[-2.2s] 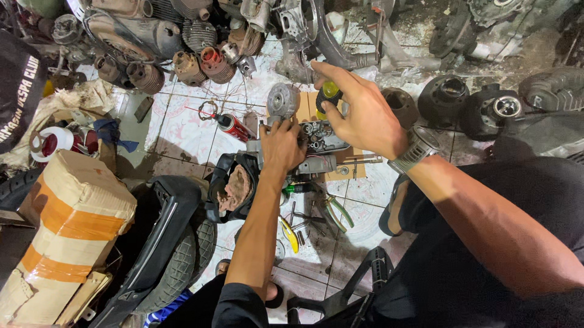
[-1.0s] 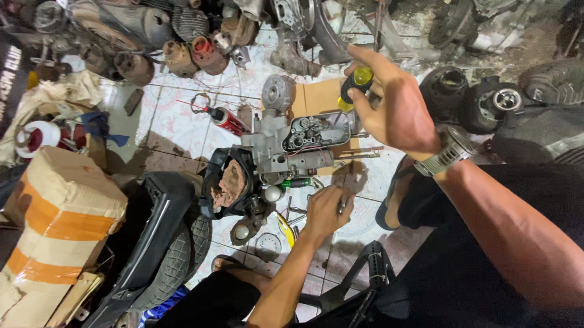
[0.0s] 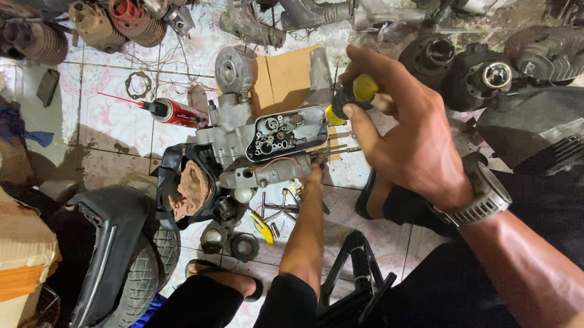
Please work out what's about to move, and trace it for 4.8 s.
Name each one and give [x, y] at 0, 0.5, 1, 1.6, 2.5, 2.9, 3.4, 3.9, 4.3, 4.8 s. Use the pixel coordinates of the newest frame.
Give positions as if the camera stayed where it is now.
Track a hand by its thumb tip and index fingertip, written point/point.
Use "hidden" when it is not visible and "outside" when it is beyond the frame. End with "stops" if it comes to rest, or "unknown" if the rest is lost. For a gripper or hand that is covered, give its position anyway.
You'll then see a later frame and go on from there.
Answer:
yellow and black screwdriver: [349, 99] [342, 106] [301, 125] [261, 137] [269, 128] [267, 132] [266, 133] [266, 137] [260, 145] [261, 147]
left hand: [321, 157]/[319, 160] [327, 170]/[332, 175] [310, 200]/[317, 187] [232, 148]/[236, 137] [235, 151]/[240, 141] stops
right hand: [350, 108]/[352, 50] [348, 114]/[345, 50] [298, 124]/[293, 65] [257, 140]/[249, 105] [260, 131]/[270, 104] [257, 132]/[268, 106] [257, 133]/[267, 107] [254, 138]/[266, 110] [250, 151]/[253, 127] [243, 143]/[248, 139]

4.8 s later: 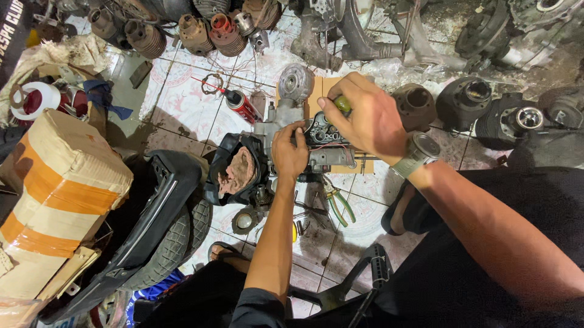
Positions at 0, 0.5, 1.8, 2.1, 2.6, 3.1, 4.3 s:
left hand: [298, 131]/[304, 125] [299, 130]/[304, 125] [298, 131]/[304, 125] [298, 131]/[304, 126] [298, 131]/[304, 125] [298, 131]/[303, 125] [326, 133]/[323, 129]
right hand: [327, 103]/[330, 102] [320, 117]/[326, 106] [331, 118]/[329, 97] [337, 114]/[327, 87] [335, 116]/[327, 93] [333, 114]/[322, 93] [331, 114]/[327, 92]

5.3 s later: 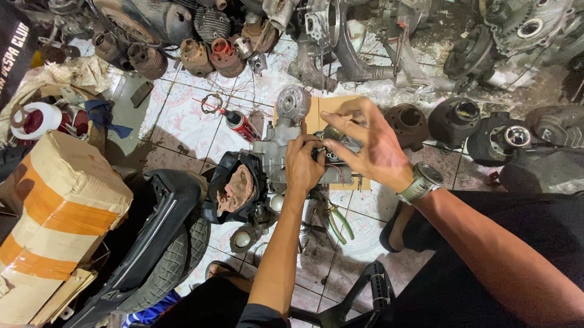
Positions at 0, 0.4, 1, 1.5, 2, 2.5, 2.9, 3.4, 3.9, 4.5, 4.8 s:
left hand: [323, 153]/[321, 148] [322, 154]/[321, 147] [323, 155]/[320, 148] [323, 154]/[321, 147] [323, 155]/[322, 148] [322, 154]/[320, 148] [326, 161]/[319, 149] [325, 159]/[319, 147] [324, 159]/[323, 133] [324, 156]/[321, 147] [322, 155]/[322, 147]

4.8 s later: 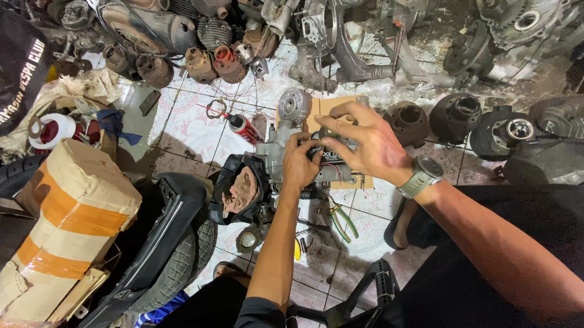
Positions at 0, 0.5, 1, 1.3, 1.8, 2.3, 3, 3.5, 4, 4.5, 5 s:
yellow and black screwdriver: [328, 133] [329, 131] [329, 132] [330, 131] [333, 129] [330, 130] [332, 129] [335, 129] [347, 113] [367, 109] [387, 111]
small metal screw: hidden hidden hidden hidden hidden hidden hidden hidden hidden [315, 147] [307, 161]
right hand: [329, 138]/[319, 120] [330, 137]/[319, 116] [331, 136]/[320, 117] [330, 136]/[320, 117] [331, 134]/[323, 109] [330, 138]/[322, 112] [330, 136]/[321, 111] [340, 133]/[324, 110] [349, 119]/[336, 92] [364, 117]/[354, 89] [383, 120]/[374, 89]

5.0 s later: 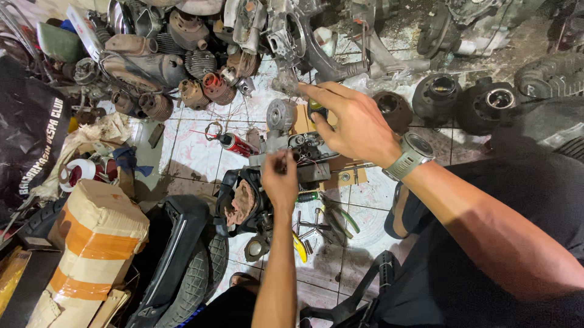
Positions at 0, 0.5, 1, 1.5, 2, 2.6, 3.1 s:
yellow and black screwdriver: [317, 110] [342, 114] [350, 101] [341, 93] [327, 101] [295, 123] [285, 128]
small metal screw: [281, 166] [329, 201] hidden hidden hidden hidden hidden
left hand: [291, 157]/[289, 155] [342, 193]/[341, 195] [339, 187]/[339, 192] [343, 188]/[330, 185] [344, 200]/[351, 197] [269, 177]/[276, 173] [275, 154]/[278, 148]
right hand: [317, 119]/[299, 94] [344, 118]/[330, 94] [353, 105]/[347, 77] [341, 102]/[338, 70] [330, 108]/[323, 75] [295, 126]/[285, 95] [288, 130]/[274, 109]

